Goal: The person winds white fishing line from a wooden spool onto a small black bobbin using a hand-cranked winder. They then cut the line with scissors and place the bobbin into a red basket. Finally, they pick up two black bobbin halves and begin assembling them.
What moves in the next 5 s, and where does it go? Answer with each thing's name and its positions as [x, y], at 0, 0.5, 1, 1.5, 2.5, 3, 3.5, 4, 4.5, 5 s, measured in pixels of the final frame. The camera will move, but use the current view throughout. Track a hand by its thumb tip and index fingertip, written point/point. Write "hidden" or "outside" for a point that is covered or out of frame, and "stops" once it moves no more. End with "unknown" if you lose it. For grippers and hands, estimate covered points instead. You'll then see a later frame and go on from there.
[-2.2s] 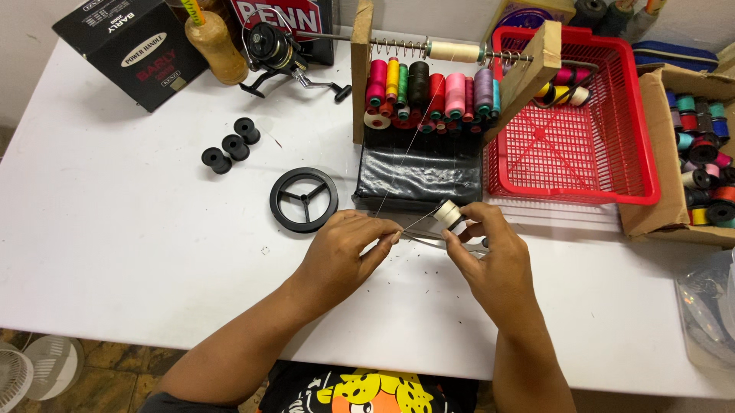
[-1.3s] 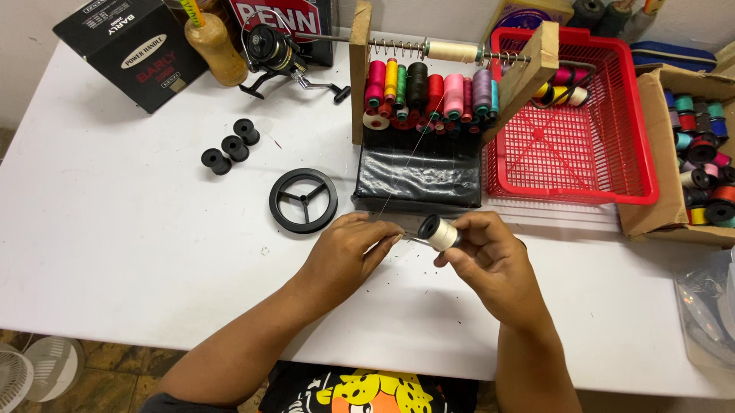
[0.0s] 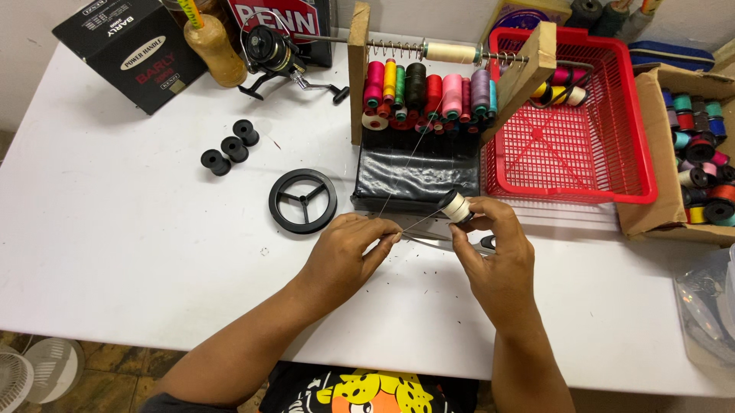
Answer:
black bobbin wound with white line: [455, 206] [457, 207] [455, 216] [427, 250] [449, 210] [441, 224] [414, 250] [445, 215] [437, 220] [417, 243]
left hand: [398, 234]/[402, 229] [397, 236]/[401, 231] [396, 235]/[400, 230] [394, 232]/[398, 229] [395, 235]/[400, 229] [396, 235]/[400, 230] [380, 222]/[385, 217] [394, 234]/[400, 230] [396, 234]/[401, 230] [410, 254]/[410, 233]
right hand: [458, 226]/[472, 206] [458, 225]/[476, 208] [456, 235]/[470, 212] [442, 267]/[439, 245] [449, 230]/[465, 206] [447, 246]/[458, 220] [420, 270]/[417, 243] [447, 235]/[459, 214] [441, 243]/[459, 220] [442, 253]/[424, 237]

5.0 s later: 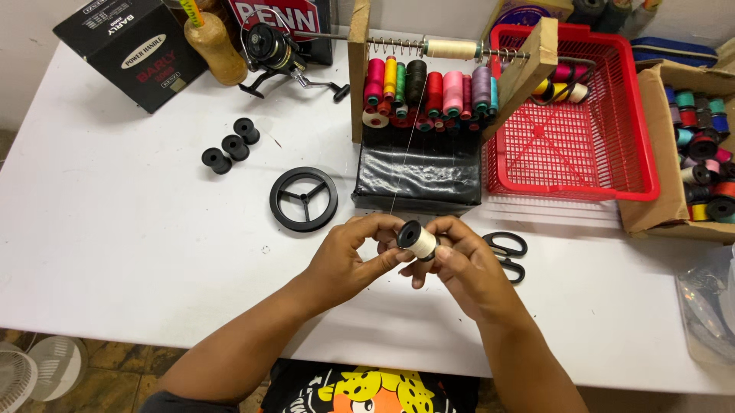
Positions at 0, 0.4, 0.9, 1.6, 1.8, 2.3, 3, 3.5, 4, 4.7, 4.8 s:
black bobbin wound with white line: [418, 240] [408, 237] [407, 237] [411, 245] [417, 254] [432, 286] [427, 255] [416, 253] [408, 264] [420, 249] [418, 249]
left hand: [410, 251]/[411, 230] [406, 248]/[411, 230] [409, 249]/[403, 228] [412, 255]/[402, 234] [417, 263]/[407, 246] [419, 302]/[408, 299] [394, 260]/[401, 268] [382, 258]/[408, 232] [389, 249]/[400, 250] [386, 249]/[392, 239] [398, 259]/[400, 225]
right hand: [443, 250]/[425, 235] [436, 240]/[411, 235] [414, 260]/[427, 214] [403, 258]/[412, 228] [408, 268]/[413, 241] [431, 296]/[423, 276] [431, 267]/[427, 240] [427, 272]/[421, 242] [424, 282]/[417, 255] [431, 267]/[428, 240] [429, 267]/[427, 240]

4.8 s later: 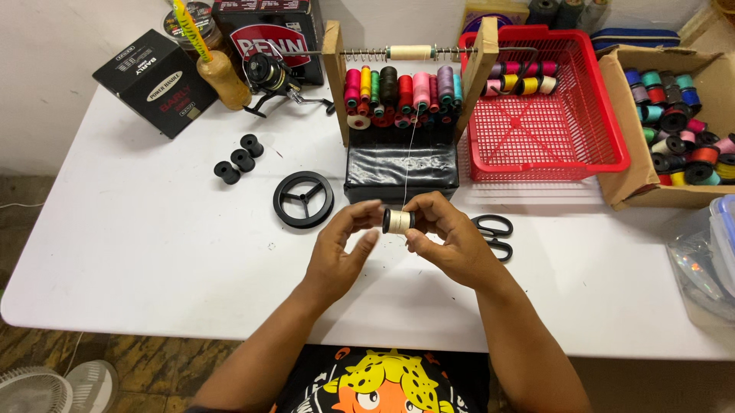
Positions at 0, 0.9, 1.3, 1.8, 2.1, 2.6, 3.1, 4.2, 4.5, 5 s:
black bobbin wound with white line: [397, 221] [394, 233] [396, 241] [391, 240] [391, 238] [393, 242] [394, 251] [357, 274] [338, 264] [355, 274]
black-handled scissors: [482, 233] [482, 233] [482, 233] [482, 233] [482, 233] [482, 233] [482, 233] [459, 234] [454, 251] [415, 295]
left hand: [379, 230]/[381, 202] [391, 245]/[388, 217] [392, 251]/[391, 227] [390, 249]/[386, 228] [391, 243]/[385, 233] [395, 246]/[388, 239] [393, 253]/[386, 252] [351, 258]/[352, 275] [329, 249]/[332, 266] [348, 265]/[344, 276]
right hand: [407, 236]/[405, 214] [395, 205]/[388, 211] [403, 125]/[400, 150] [396, 117]/[392, 142] [401, 111]/[396, 140] [395, 115]/[391, 146] [404, 116]/[398, 145] [494, 254]/[471, 228] [487, 271]/[465, 243] [448, 344]/[414, 310]

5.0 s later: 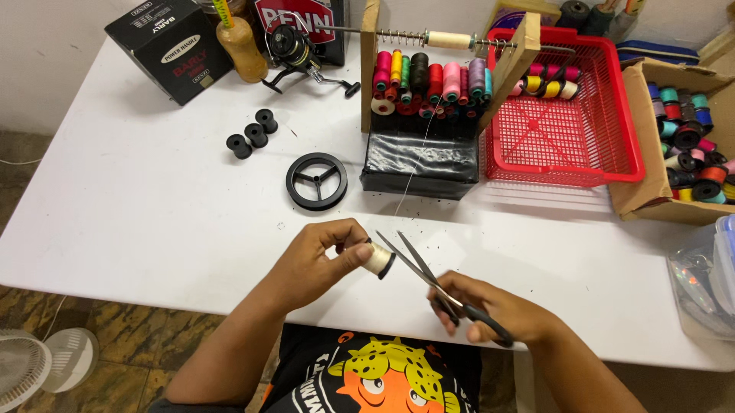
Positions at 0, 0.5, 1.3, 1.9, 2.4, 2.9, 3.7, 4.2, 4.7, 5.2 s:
black bobbin wound with white line: [378, 259] [376, 261] [371, 225] [426, 248] [598, 155] [516, 106] hidden hidden hidden hidden
black-handled scissors: [434, 286] [425, 264] [413, 247] [419, 250] stops
left hand: [373, 249]/[365, 261] [374, 250]/[364, 261] [369, 244]/[362, 205] [418, 261]/[422, 226] [423, 272]/[424, 241] [425, 268]/[423, 256] [428, 267]/[429, 251] [430, 269]/[427, 254] [421, 269]/[412, 271] [408, 272]/[411, 262]
right hand: [469, 336]/[429, 301] [418, 296]/[415, 271] [437, 261]/[423, 244] [438, 262]/[431, 232] [601, 176]/[613, 145] [515, 114]/[513, 100] [504, 100]/[504, 74] [514, 96]/[529, 77] [671, 88]/[675, 83] [583, 159]/[588, 161]

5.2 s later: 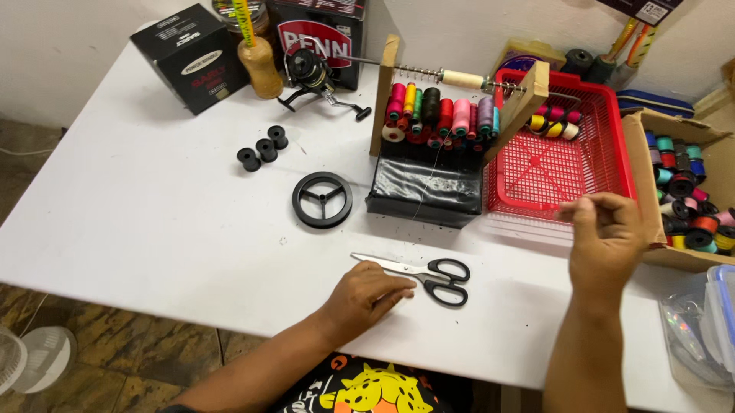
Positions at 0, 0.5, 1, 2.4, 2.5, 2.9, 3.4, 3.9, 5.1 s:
empty black bobbin: [278, 138] [278, 138] [283, 135] [371, 173] [372, 175] [378, 185] [382, 191] [411, 219] [414, 205]
left hand: [410, 296]/[413, 286] [299, 154]/[294, 142] [285, 144]/[279, 132] [373, 185]/[364, 161] [373, 186]/[364, 163] [378, 197]/[372, 173] [381, 203]/[377, 179] [406, 230]/[409, 206] [416, 214]/[409, 194]
right hand: [584, 201]/[589, 204] [547, 195]/[542, 199] [529, 201]/[525, 205] [443, 224]/[446, 224] [435, 224]/[438, 228] [406, 233]/[418, 231] [412, 234]/[409, 234] [478, 214]/[471, 216] [449, 236]/[471, 220]

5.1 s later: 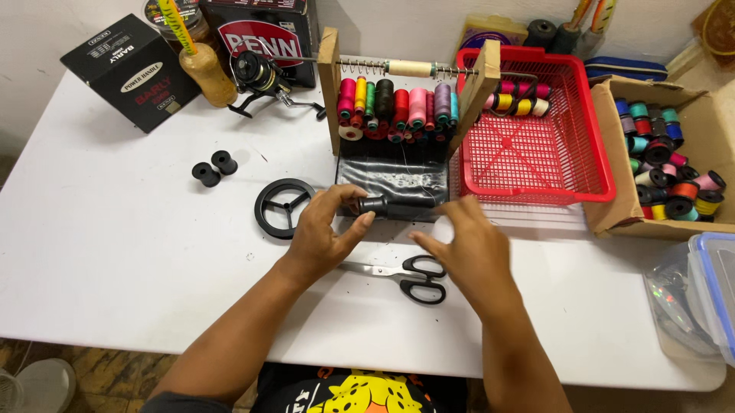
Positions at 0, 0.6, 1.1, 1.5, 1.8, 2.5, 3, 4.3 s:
empty black bobbin: [372, 206] [374, 242] [378, 236] [384, 244] [385, 251] [386, 253] [385, 240] [515, 177]
left hand: [374, 217]/[365, 196] [377, 243]/[377, 228] [378, 237]/[378, 229] [376, 240]/[383, 245] [374, 239]/[384, 246] [374, 239]/[383, 249] [370, 226]/[385, 233] [424, 222]/[434, 215]
right hand: [413, 235]/[436, 215] [392, 241]/[390, 234] [391, 236]/[388, 236] [390, 246]/[392, 252] [389, 249]/[389, 254] [386, 254]/[386, 254] [404, 228]/[392, 230] [529, 186]/[528, 169]

